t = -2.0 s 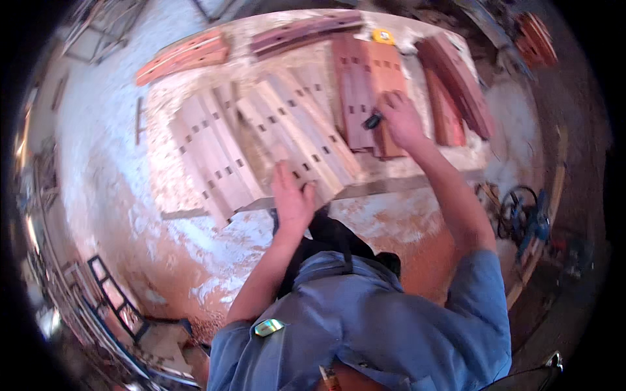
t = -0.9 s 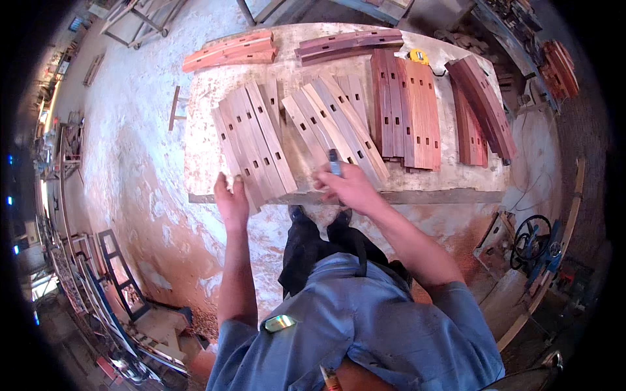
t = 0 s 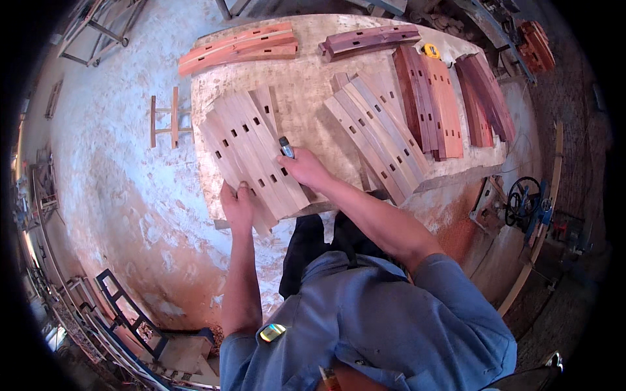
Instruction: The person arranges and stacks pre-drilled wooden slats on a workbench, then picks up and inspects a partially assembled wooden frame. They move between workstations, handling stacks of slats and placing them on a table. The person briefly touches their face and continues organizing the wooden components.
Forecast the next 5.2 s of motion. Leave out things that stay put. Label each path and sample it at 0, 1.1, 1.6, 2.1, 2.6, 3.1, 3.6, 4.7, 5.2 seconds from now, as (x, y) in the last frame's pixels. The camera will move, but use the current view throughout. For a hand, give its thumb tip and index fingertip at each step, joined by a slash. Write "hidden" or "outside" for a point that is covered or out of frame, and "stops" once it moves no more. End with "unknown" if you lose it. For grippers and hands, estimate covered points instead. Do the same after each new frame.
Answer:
silver and black marker: (288, 150) (461, 173) (404, 177) (396, 164) (396, 165) (402, 190) (386, 201) (373, 220) (356, 190)
black marker cap: hidden hidden hidden (309, 218) (306, 218) (339, 200) (354, 209) (354, 224) (337, 204)
left hand: (244, 186)/(236, 175) (321, 221)/(315, 231) (322, 223)/(317, 230) (317, 220)/(312, 224) (314, 220)/(310, 223) (342, 206)/(344, 194) (358, 217)/(358, 207) (357, 229)/(356, 220) (352, 205)/(351, 199)
right hand: (280, 157)/(289, 166) (459, 163)/(448, 166) (392, 176)/(396, 167) (385, 162)/(391, 154) (385, 164)/(390, 158) (396, 181)/(390, 186) (380, 193)/(373, 204) (382, 202)/(377, 213) (384, 188)/(379, 186)

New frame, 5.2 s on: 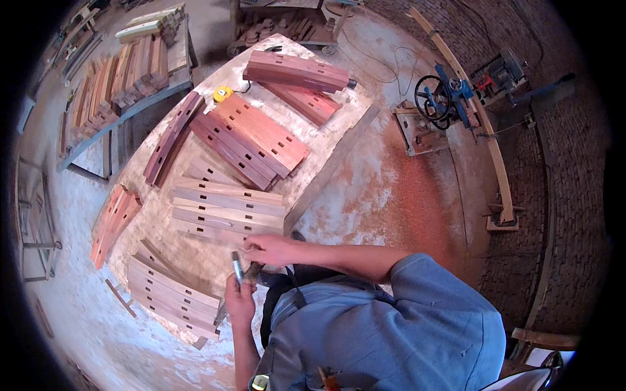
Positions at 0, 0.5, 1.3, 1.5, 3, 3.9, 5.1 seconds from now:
silver and black marker: (238, 269) (212, 269) (208, 273) (208, 273) (208, 273) (208, 273) hidden
black marker cap: (241, 285) (232, 276) (218, 281) (218, 281) hidden hidden hidden
stack of cream and grey slats: (229, 211) (227, 221) (225, 220) (225, 220) (201, 225) stops
bunch of reddish-brown slats: (293, 78) (293, 78) (293, 78) (293, 78) (290, 72) (237, 171) (189, 216)
bunch of mauve-brown slats: (297, 68) (297, 68) (297, 68) (297, 68) (297, 68) (297, 68) (210, 199)
left hand: (246, 280)/(244, 275) (218, 268)/(225, 273) (232, 238)/(230, 238) (233, 239)/(230, 240) (227, 262)/(216, 267) (241, 216)/(222, 209) (230, 238)/(209, 234)
right hand: (247, 256)/(249, 253) (272, 223)/(271, 213) (227, 209)/(233, 191) (227, 208)/(234, 193) (301, 80)/(310, 64) (278, 117)/(258, 93) (255, 129)/(240, 106)

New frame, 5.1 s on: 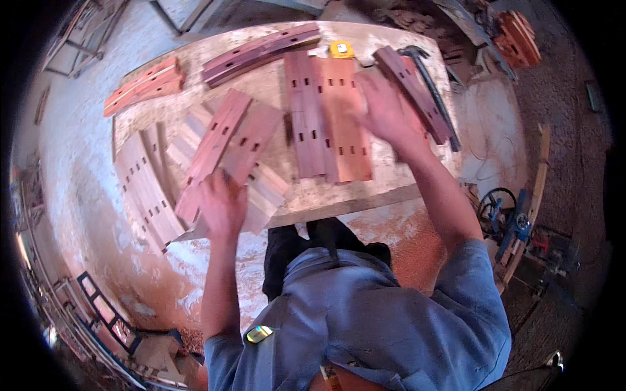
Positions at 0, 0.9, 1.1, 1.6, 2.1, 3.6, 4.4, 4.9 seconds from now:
bunch of mauve-brown slats: (247, 152) (254, 117) stops
bunch of dark purplish slats: (415, 93) (309, 181) (278, 180) (263, 176) (262, 168) (274, 137) stops
bunch of orange-red slats: (415, 133) (415, 133) (415, 133) (409, 103) (410, 104) (223, 187) stops
bunch of dark red-brown slats: (398, 118) (398, 118) (398, 118) (398, 118) hidden (401, 101) (230, 143) (241, 151)
left hand: (239, 191)/(223, 173) (311, 203)/(297, 166) (275, 209)/(254, 183) (250, 198)/(230, 177) (255, 202)/(235, 179) (219, 204)/(192, 196) (226, 203)/(197, 196) (228, 204)/(194, 192)
right hand: (347, 116)/(352, 82) (338, 175)/(323, 149) (317, 168)/(303, 134) (400, 129)/(419, 118) (399, 129)/(420, 114) (395, 124)/(414, 113) (252, 182)/(256, 147) (346, 139)/(356, 124)

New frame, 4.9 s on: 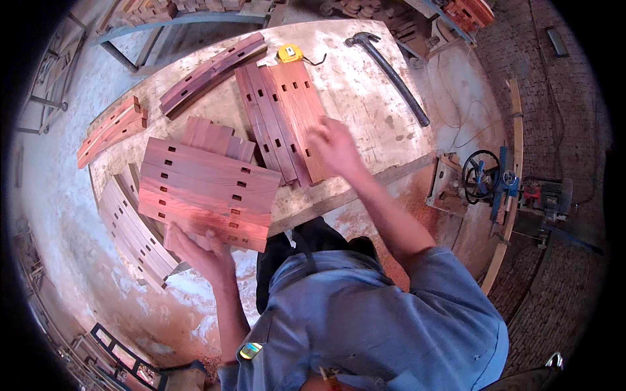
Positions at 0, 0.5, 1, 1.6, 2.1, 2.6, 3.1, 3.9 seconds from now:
left hand: (210, 228)/(176, 223) (324, 204)/(296, 178) (302, 197)/(270, 187) (281, 179)/(271, 180) (287, 213)/(271, 201) (272, 224)/(283, 226) (288, 217)/(295, 214) (285, 214)/(290, 214)
right hand: (310, 140)/(318, 123) (322, 140)/(323, 132) (318, 128)/(317, 121) (317, 132)/(314, 120) (367, 106)/(375, 95) (397, 115)/(404, 109) (409, 84)/(403, 87) (400, 84)/(390, 93)

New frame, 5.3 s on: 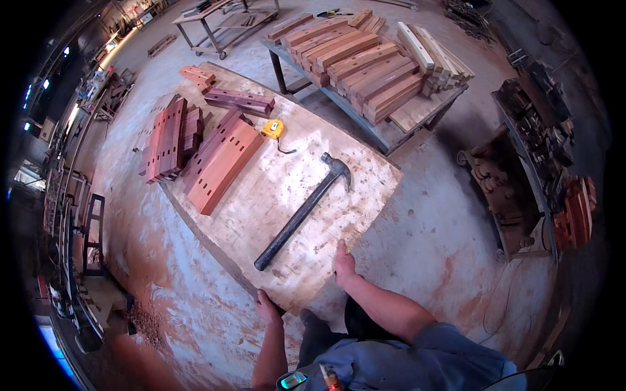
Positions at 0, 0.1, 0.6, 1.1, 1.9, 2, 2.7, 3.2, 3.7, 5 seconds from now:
plywood-topped workbench: (240, 166) (240, 166) (245, 169) (244, 174) (259, 166) (261, 161) (260, 140) (275, 129) (307, 135) (253, 137)
left hand: (258, 290)/(260, 294) (258, 289)/(259, 293) (252, 283)/(260, 284) (245, 275)/(252, 276) (262, 270)/(257, 276) (265, 268)/(261, 274) (268, 270)/(259, 274) (272, 274)/(272, 274) (263, 294)/(266, 287) (132, 179)/(133, 179)
right hand: (341, 239)/(335, 252) (340, 239)/(335, 251) (333, 235)/(328, 243) (401, 261)/(394, 268) (394, 275)/(390, 278) (380, 260)/(377, 262) (347, 239)/(337, 240) (357, 238)/(347, 235) (365, 249)/(357, 247) (162, 149)/(163, 154)

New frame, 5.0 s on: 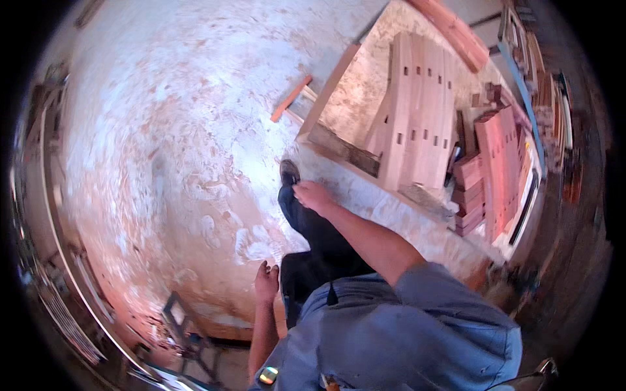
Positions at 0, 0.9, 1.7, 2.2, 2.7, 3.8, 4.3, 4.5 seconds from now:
wooden frame with brass rod: (303, 106) (319, 111) (321, 120) (313, 124) (276, 100) (179, 118) (176, 88) (199, 85)
left hand: (274, 264)/(261, 259) (208, 187)/(203, 178) (206, 179)/(202, 169) (205, 172)/(201, 163) (205, 181)/(201, 169) (166, 173)/(172, 175) (167, 163)/(175, 167) (138, 140)/(162, 139)
right hand: (295, 186)/(296, 190) (284, 105)/(298, 109) (287, 107)/(294, 110) (276, 109)/(283, 109) (243, 120)/(249, 114) (166, 83)/(149, 107) (163, 10)/(133, 55) outside/(120, 8)

